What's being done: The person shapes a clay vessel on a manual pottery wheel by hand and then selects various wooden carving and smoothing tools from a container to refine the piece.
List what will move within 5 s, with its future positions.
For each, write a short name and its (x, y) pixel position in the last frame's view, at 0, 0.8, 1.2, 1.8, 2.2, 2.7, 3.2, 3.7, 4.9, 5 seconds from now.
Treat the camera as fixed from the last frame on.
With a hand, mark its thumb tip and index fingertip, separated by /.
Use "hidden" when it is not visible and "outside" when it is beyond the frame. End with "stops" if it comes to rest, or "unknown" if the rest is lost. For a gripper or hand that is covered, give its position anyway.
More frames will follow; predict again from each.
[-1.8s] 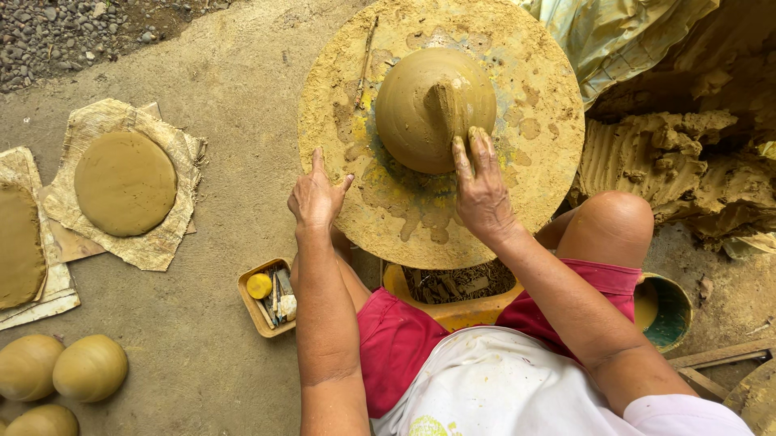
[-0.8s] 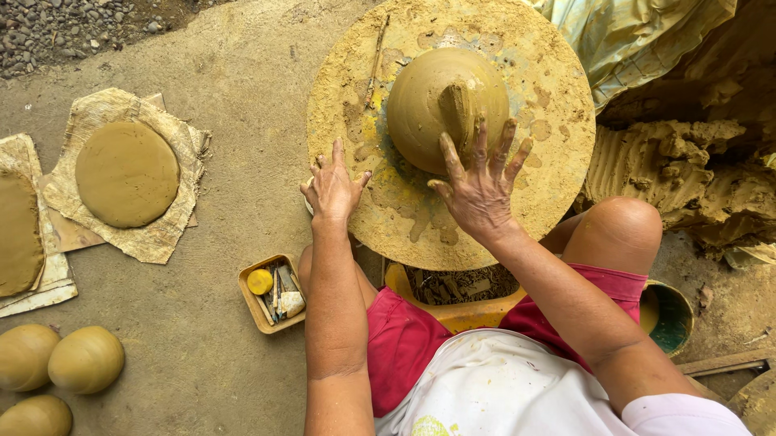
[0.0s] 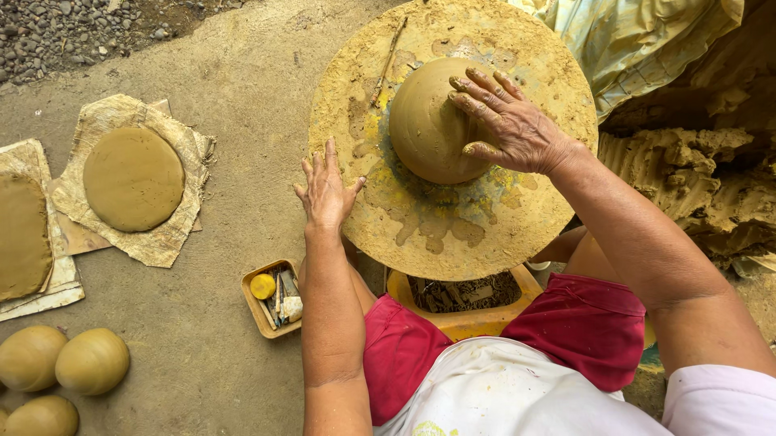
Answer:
left hand: (367, 182)/(327, 138) (367, 181)/(330, 140) (368, 183)/(333, 145) (371, 187)/(338, 146) (371, 187)/(339, 148) (372, 188)/(341, 149) (379, 190)/(350, 149) (378, 190)/(350, 151) (378, 187)/(351, 176) (374, 188)/(351, 184)
right hand: (463, 150)/(454, 92) (461, 185)/(446, 151) (450, 205)/(426, 173) (461, 160)/(472, 95) (457, 177)/(462, 118) (459, 192)/(446, 146) (442, 198)/(427, 153) (424, 193)/(422, 145) (448, 180)/(444, 169) (469, 159)/(470, 154)

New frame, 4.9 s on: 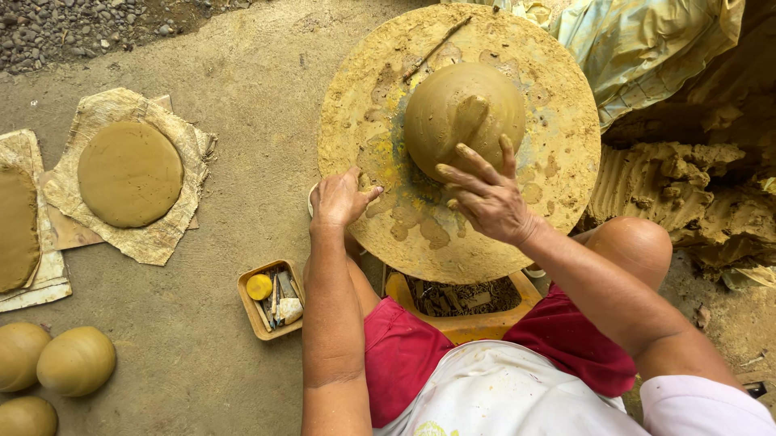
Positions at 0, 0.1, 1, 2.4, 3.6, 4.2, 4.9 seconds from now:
domed clay vessel with handle: (464, 124) (466, 121) (460, 121) (452, 136) stops
left hand: (384, 190)/(357, 178) (380, 191)/(357, 185) (373, 181)/(345, 144) (377, 191)/(341, 145) (362, 181)/(326, 148) (371, 186)/(336, 148) (371, 187)/(338, 150)
right hand: (456, 184)/(453, 174) (478, 164)/(479, 159) (499, 154)/(487, 131) (486, 172)/(517, 140) (475, 139)/(480, 107) (468, 142)/(475, 109) (456, 140)/(461, 112)

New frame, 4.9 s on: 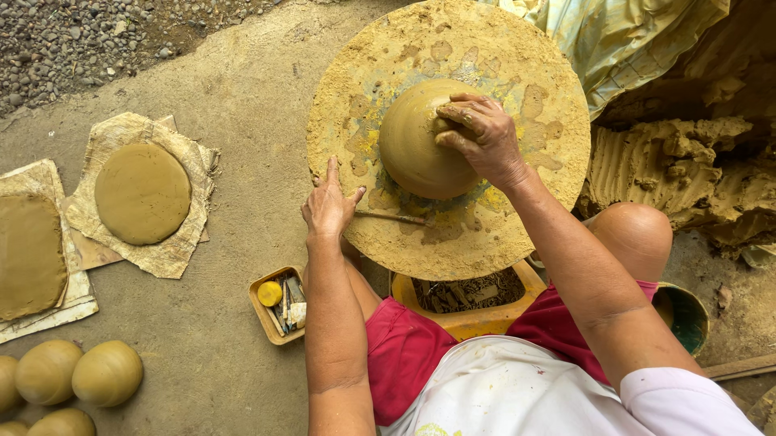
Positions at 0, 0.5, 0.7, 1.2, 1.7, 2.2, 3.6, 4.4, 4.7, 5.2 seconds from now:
domed clay vessel with handle: (438, 138) (439, 137) (440, 138) (441, 137) (443, 136) (444, 131) (447, 145) (451, 149) stops
left hand: (365, 192)/(330, 158) (365, 191)/(330, 157) (366, 190)/(330, 154) (365, 189)/(329, 155) (366, 191)/(332, 153) (367, 199)/(341, 186) (368, 191)/(332, 160) (363, 192)/(321, 158) (371, 202)/(334, 166) (365, 205)/(330, 171)
right hand: (439, 140)/(441, 112) (461, 134)/(461, 110) (441, 137)/(441, 116) (470, 142)/(474, 113) (478, 150)/(507, 109) (440, 175)/(465, 136) (500, 119)/(483, 100) (471, 158)/(473, 112) (477, 118)/(465, 92) (461, 120)/(457, 85)

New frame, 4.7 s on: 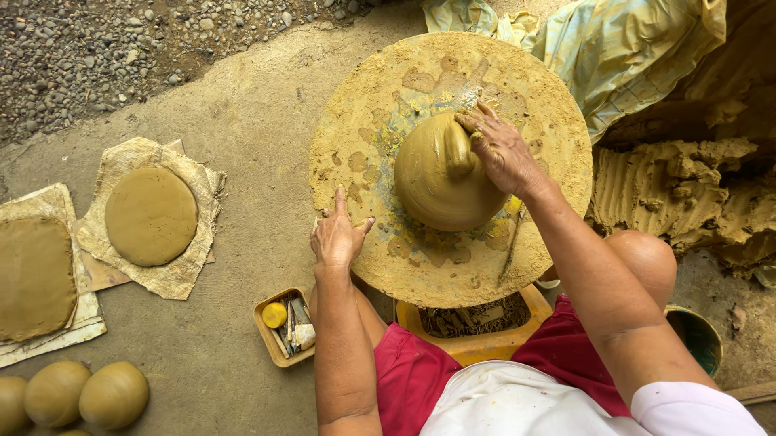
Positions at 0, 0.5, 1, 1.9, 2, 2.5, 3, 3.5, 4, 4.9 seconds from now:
small yellow smoothing scrap: (514, 205) (514, 205) (514, 205) (514, 205) (514, 205) (514, 205) (509, 193) (504, 183) (507, 173) (515, 152)
left hand: (373, 224)/(336, 190) (368, 227)/(333, 195) (369, 225)/(334, 192) (372, 225)/(338, 193) (373, 225)/(339, 193) (372, 223)/(339, 192) (372, 221)/(339, 190) (359, 213)/(325, 191) (370, 218)/(335, 185) (372, 212)/(333, 177)
right hand: (473, 142)/(461, 115) (458, 143)/(453, 108) (456, 114)/(458, 80) (442, 122)/(437, 62) (442, 119)/(439, 59) (442, 97)/(445, 54) (476, 160)/(466, 128) (479, 171)/(488, 160) (453, 173)/(467, 113) (428, 194)/(479, 145)

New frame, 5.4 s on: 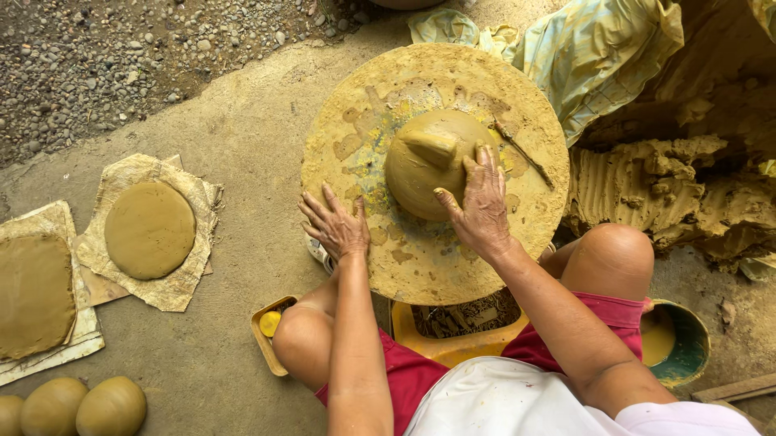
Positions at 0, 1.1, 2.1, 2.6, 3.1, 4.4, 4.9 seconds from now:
left hand: (358, 193)/(318, 182) (392, 221)/(353, 214) (405, 225)/(362, 222) stops
right hand: (433, 193)/(468, 148) (446, 179)/(469, 140) (424, 193)/(457, 145) (428, 196)/(451, 149) (430, 192)/(461, 147) (407, 194)/(420, 146) (397, 195)/(404, 162)

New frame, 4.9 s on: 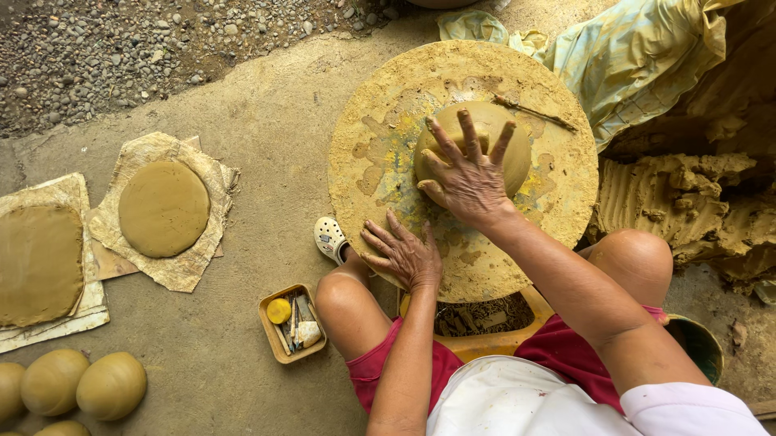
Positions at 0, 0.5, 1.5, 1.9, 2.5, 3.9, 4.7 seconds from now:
left hand: (426, 221)/(384, 211) (427, 220)/(386, 211) (428, 224)/(386, 212) (428, 224)/(387, 213) (449, 230)/(407, 218) (456, 233)/(415, 216) (456, 232)/(415, 216)
right hand: (419, 187)/(427, 154) (433, 190)/(444, 165) (433, 127)/(430, 126) (484, 101)/(481, 85) (439, 178)/(443, 161) (471, 166)/(474, 129) (463, 207)/(504, 164)

